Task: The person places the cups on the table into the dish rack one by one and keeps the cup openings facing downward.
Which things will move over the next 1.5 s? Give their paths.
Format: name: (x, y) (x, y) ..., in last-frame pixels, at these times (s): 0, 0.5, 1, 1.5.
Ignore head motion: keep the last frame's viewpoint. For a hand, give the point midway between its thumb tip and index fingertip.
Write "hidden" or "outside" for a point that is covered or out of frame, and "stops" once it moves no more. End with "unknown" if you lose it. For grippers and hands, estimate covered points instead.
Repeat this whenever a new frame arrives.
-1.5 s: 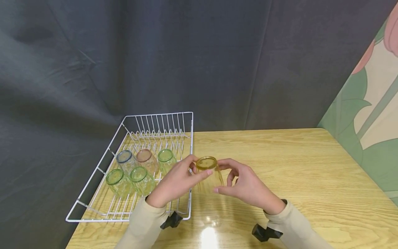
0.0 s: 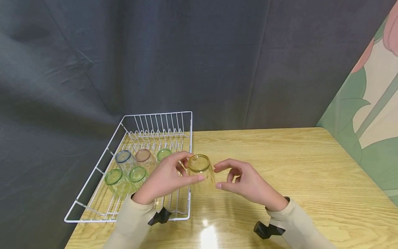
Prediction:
yellow transparent cup: (201, 172) (184, 165) (167, 172) (165, 180)
left hand: (205, 169) (187, 162) (170, 170) (167, 176)

